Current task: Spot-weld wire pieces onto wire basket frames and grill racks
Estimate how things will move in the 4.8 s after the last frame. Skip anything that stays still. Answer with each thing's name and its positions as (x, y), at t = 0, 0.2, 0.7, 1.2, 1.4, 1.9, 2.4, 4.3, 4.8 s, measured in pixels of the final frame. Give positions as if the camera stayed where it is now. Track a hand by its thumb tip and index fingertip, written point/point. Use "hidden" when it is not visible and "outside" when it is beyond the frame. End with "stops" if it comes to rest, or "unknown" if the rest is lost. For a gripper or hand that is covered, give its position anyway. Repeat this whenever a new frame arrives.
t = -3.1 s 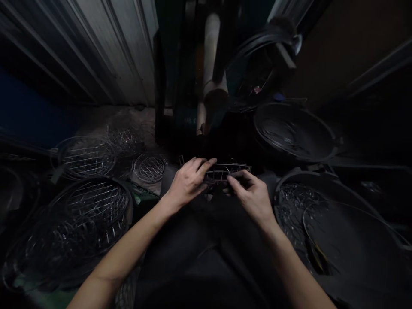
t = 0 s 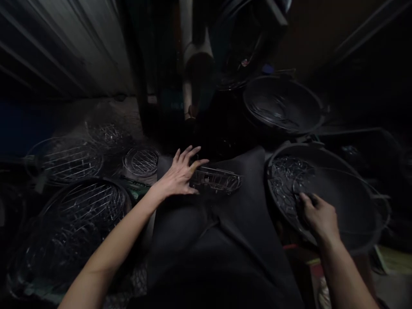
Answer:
round wire basket frame: (212, 180) (216, 176) (219, 172) (217, 160) (213, 155) (202, 141) (197, 131) (215, 206) (215, 206)
small bent wire piece: hidden (266, 193) (258, 197) (236, 172) (214, 148) (201, 136) (196, 125) hidden hidden
left hand: (201, 191)/(207, 160) (200, 187)/(204, 159) (207, 186)/(211, 156) (200, 170)/(208, 147) (197, 164)/(206, 141) (188, 157)/(191, 131) (189, 144)/(186, 124) (201, 206)/(176, 175) (77, 237)/(74, 233)
right hand: (298, 192)/(296, 194) (272, 194)/(269, 193) (255, 199)/(258, 195) (237, 177)/(235, 180) (215, 150)/(215, 156) (200, 138)/(200, 143) (195, 127)/(196, 133) unknown

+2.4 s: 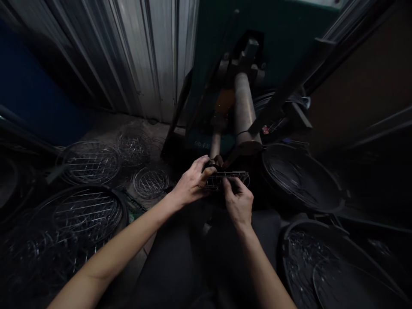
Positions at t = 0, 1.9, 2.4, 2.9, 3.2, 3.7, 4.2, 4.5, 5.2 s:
round wire basket frame: (223, 181) (224, 274) (224, 274) (224, 274) (224, 274) (231, 267) (228, 262) (229, 260) (230, 256)
round wire grill rack: hidden hidden (69, 241) (82, 274) outside (233, 260) (230, 260) (232, 259) (232, 256)
left hand: (212, 190)/(216, 172) (209, 268)/(189, 215) (61, 248)/(62, 241) (100, 238)/(103, 230) (241, 262)/(239, 234) (212, 221)/(216, 214) (210, 225)/(215, 215) (212, 226)/(216, 215) (214, 227)/(212, 198)

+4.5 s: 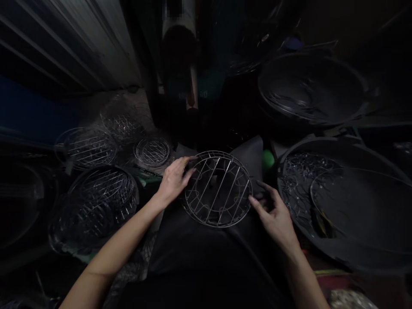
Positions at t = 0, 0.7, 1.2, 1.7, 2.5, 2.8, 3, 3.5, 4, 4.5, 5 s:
round wire basket frame: (217, 191) (218, 188) (216, 187) (219, 189) (209, 185) (194, 177) (189, 178) (213, 162) (220, 157) (217, 156) (216, 151)
round wire grill rack: (218, 190) (218, 187) (218, 185) (219, 187) (210, 183) (194, 176) (188, 176) (213, 156) (222, 153) (221, 149) (221, 142)
left hand: (194, 169)/(197, 159) (197, 169)/(193, 145) (204, 166)/(206, 138) (200, 164)/(201, 138) (189, 166)/(191, 138) (168, 168)/(161, 143) (160, 174)/(150, 147) (179, 161)/(154, 119) (186, 141)/(181, 114) (182, 131)/(180, 112) (184, 124)/(181, 108)
right hand: (250, 196)/(257, 183) (251, 193)/(258, 182) (261, 197)/(265, 180) (262, 204)/(266, 189) (259, 212)/(265, 197) (238, 197)/(247, 180) (217, 183)/(234, 165) (249, 174)/(270, 153) (261, 158)/(279, 142) (261, 143)/(283, 127) (259, 134)/(283, 118)

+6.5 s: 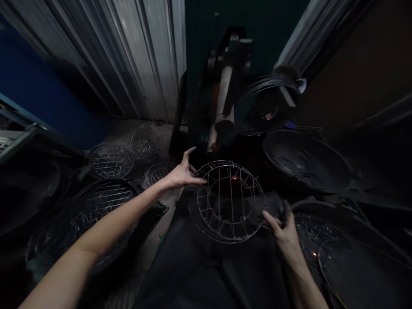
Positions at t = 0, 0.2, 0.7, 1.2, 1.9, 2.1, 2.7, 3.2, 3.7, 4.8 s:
round wire basket frame: (227, 203) (218, 210) (191, 192) (194, 182) (196, 184) (196, 183) (197, 182) (198, 181) (192, 194) (194, 222)
round wire grill rack: (230, 200) (219, 206) (190, 187) (193, 175) (195, 177) (196, 176) (197, 175) (197, 175) (191, 189) (194, 219)
left hand: (206, 182)/(194, 149) (191, 196)/(174, 169) (161, 184)/(142, 167) (164, 175)/(147, 163) (167, 182)/(152, 173) (169, 181)/(152, 172) (169, 181)/(153, 171) (169, 180)/(152, 170) (164, 192)/(145, 176) (195, 214)/(192, 191)

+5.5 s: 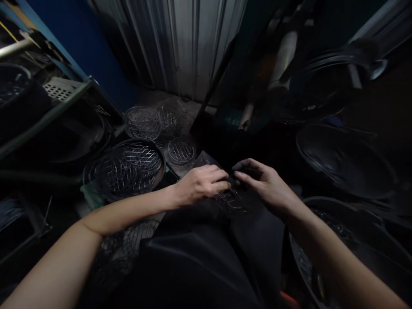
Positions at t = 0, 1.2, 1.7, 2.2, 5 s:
left hand: (222, 186)/(230, 186) (168, 123)/(168, 121) (184, 162)/(185, 149) (226, 170)/(219, 154) (219, 152)/(223, 152)

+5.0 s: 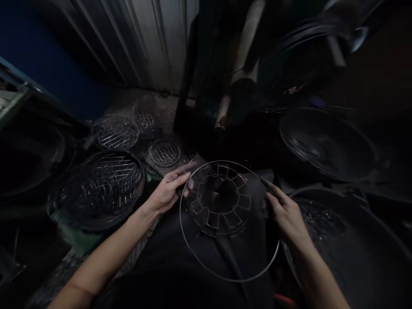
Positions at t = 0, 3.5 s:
large thin wire ring: (230, 221) outside

